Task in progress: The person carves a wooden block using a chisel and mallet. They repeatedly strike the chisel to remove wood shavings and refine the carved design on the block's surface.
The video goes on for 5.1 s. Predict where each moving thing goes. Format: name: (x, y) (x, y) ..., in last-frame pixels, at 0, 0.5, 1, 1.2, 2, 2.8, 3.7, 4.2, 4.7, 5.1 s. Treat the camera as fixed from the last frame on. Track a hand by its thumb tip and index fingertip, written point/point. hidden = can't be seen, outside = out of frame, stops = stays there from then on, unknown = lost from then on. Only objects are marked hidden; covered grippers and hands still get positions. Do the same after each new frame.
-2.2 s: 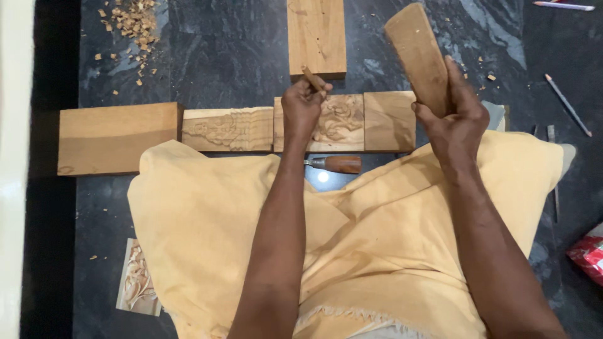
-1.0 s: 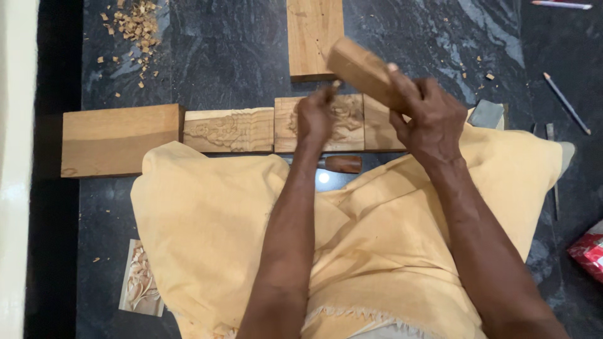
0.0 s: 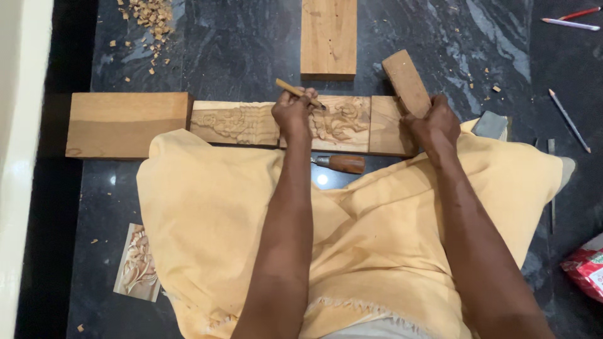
wooden mallet: (411, 89) (409, 89) (407, 91) (406, 91) (406, 92) (408, 87) (386, 35) (399, 44) (409, 47) (387, 46)
thin chisel with light wooden handle: (301, 94) (311, 102) (312, 107) (313, 110) (327, 87) (336, 88) (348, 84) (340, 74) (346, 86) (351, 88)
left hand: (309, 89)/(304, 84) (318, 96)/(313, 92) (314, 102)/(312, 99) (313, 102)/(309, 100) (324, 74)/(328, 77) (339, 94)/(343, 85) (347, 96)/(352, 86) (343, 84)/(347, 73) (348, 97)/(351, 89) (351, 98)/(355, 89)
right hand: (403, 117)/(430, 100) (403, 119)/(429, 101) (402, 120)/(427, 103) (401, 120)/(425, 104) (403, 122)/(425, 108) (403, 117)/(426, 99) (394, 63)/(399, 19) (403, 80)/(418, 32) (402, 80)/(426, 28) (407, 75)/(398, 30)

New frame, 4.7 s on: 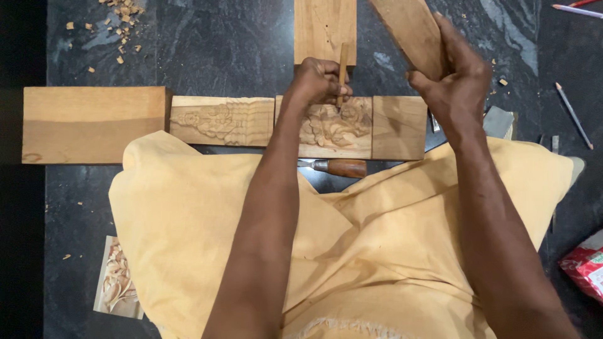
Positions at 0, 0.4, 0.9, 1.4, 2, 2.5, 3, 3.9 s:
wooden mallet: (416, 36) (389, 33) (381, 20) (392, 41) (416, 32) (391, 47) (406, 36) (378, 45)
thin chisel with light wooden handle: (342, 76) (347, 78) (347, 78) (356, 84) (345, 84) (352, 88) (338, 80) (344, 86)
left hand: (344, 88)/(347, 79) (347, 88)/(351, 79) (346, 89)/(351, 79) (354, 98)/(360, 89) (342, 92)/(350, 84) (348, 97)/(355, 92) (340, 90)/(344, 80) (342, 98)/(349, 90)
right hand: (407, 72)/(437, 15) (409, 66)/(402, 16) (402, 50)/(404, 1) (415, 78)/(409, 26) (415, 71)/(438, 13) (410, 82)/(406, 33) (413, 76)/(426, 21) (399, 68)/(398, 22)

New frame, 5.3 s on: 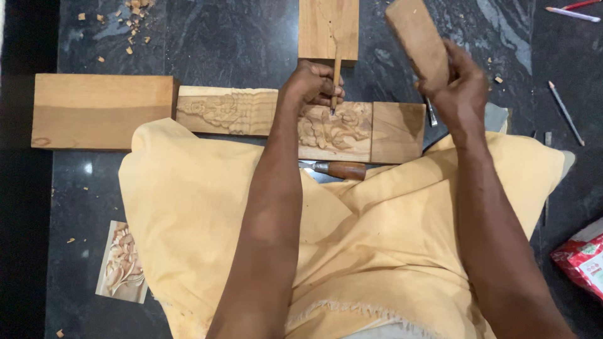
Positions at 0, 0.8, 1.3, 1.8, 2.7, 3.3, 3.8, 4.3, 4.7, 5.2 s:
wooden mallet: (421, 47) (379, 23) (398, 26) (379, 33) (370, 45) (388, 32) (378, 38) (413, 62) (396, 65) (406, 69)
thin chisel with light wooden handle: (336, 79) (336, 85) (337, 83) (342, 85) (338, 86) (335, 85) (344, 87) (304, 41) (346, 66) (390, 106)
left hand: (335, 88)/(339, 80) (336, 93)/(341, 86) (339, 89)/(342, 82) (342, 94)/(346, 87) (339, 95)/(343, 87) (337, 90)/(342, 84) (342, 96)/(349, 88) (314, 40)/(314, 34) (345, 72)/(353, 70) (348, 92)/(347, 59)
right hand: (414, 83)/(442, 39) (379, 45)/(393, 1) (405, 58)/(416, 7) (393, 66)/(399, 15) (393, 74)/(385, 30) (401, 65)/(404, 12) (396, 73)/(397, 22) (413, 93)/(430, 54) (400, 83)/(412, 42) (393, 120)/(394, 107)

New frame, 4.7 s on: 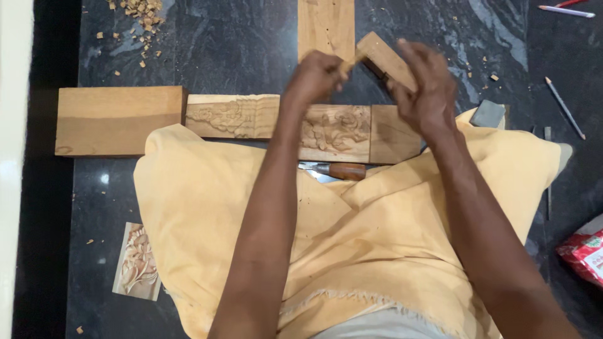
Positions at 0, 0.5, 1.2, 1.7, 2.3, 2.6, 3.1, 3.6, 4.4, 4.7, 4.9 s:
thin chisel with light wooden handle: (343, 69) (387, 106) (408, 103) (419, 110) (410, 138) (390, 148) (402, 87) (402, 78) (382, 116) (373, 124) (369, 122)
carved wooden block with plain raised end: (351, 134) (351, 134) (350, 132) (351, 133) (338, 111) (361, 126) (357, 94) (349, 82) (354, 82) stops
left hand: (342, 75)/(350, 73) (345, 93)/(343, 63) (307, 161)/(313, 95) (305, 166)/(328, 99) (329, 164)/(305, 75) (380, 191)/(328, 123) (325, 87)/(340, 106) (324, 79)/(330, 95) (331, 80)/(337, 90) (332, 86)/(338, 95) (329, 80)/(337, 91)
right hand: (394, 83)/(403, 44) (391, 119)/(391, 106) (408, 108)/(411, 98) (418, 115)/(423, 110) (397, 141)/(393, 155) (374, 137)/(375, 155) (378, 93)/(378, 85) (403, 72)/(393, 83) (378, 120)/(379, 109) (372, 127)/(375, 108) (372, 125)/(372, 109)

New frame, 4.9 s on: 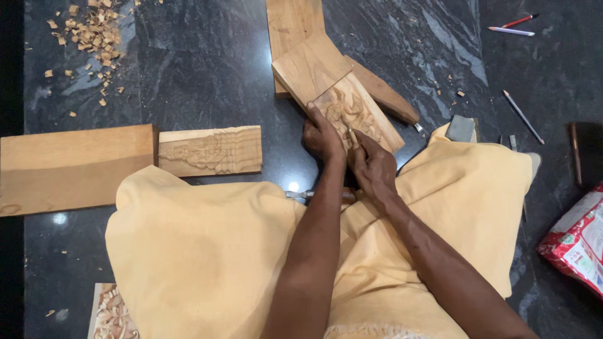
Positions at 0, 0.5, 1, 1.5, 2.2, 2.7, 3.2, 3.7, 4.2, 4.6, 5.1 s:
thin chisel with light wooden handle: (356, 143) (361, 141) (368, 140) (363, 143) (371, 134) (364, 141) (364, 140) (362, 140) (365, 140) (361, 143) (362, 136)
carved wooden block with plain raised end: (336, 104) (332, 106) (339, 111) (337, 113) (336, 113) (338, 111) (337, 111) (337, 111) (339, 113) stops
left hand: (310, 103)/(317, 112) (309, 90)/(314, 111) (336, 100)/(333, 91) (328, 100)/(336, 94) (335, 113)/(335, 102) (335, 106)/(335, 99) (337, 107)/(336, 101) (336, 110)/(336, 102) (337, 114)/(336, 105) (337, 114)/(337, 105) (339, 118)/(340, 110)
right hand: (359, 146)/(357, 130) (363, 144)/(360, 127) (366, 141)/(363, 126) (364, 148)/(364, 134) (371, 141)/(370, 127) (367, 150)/(362, 133) (367, 148)/(362, 132) (366, 150)/(359, 133) (368, 146)/(364, 131) (367, 150)/(361, 137) (363, 144)/(360, 131)

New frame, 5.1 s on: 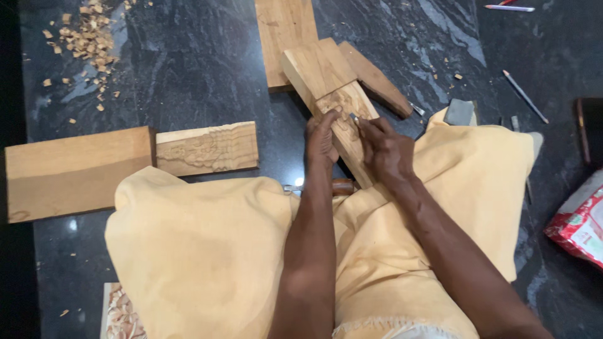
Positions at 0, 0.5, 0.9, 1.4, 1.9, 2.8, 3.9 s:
right hand: (364, 135)/(359, 122) (371, 141)/(365, 126) (367, 138)/(362, 126) (363, 136)/(360, 124) (367, 139)/(362, 126) (376, 148)/(369, 130) (370, 145)/(366, 125)

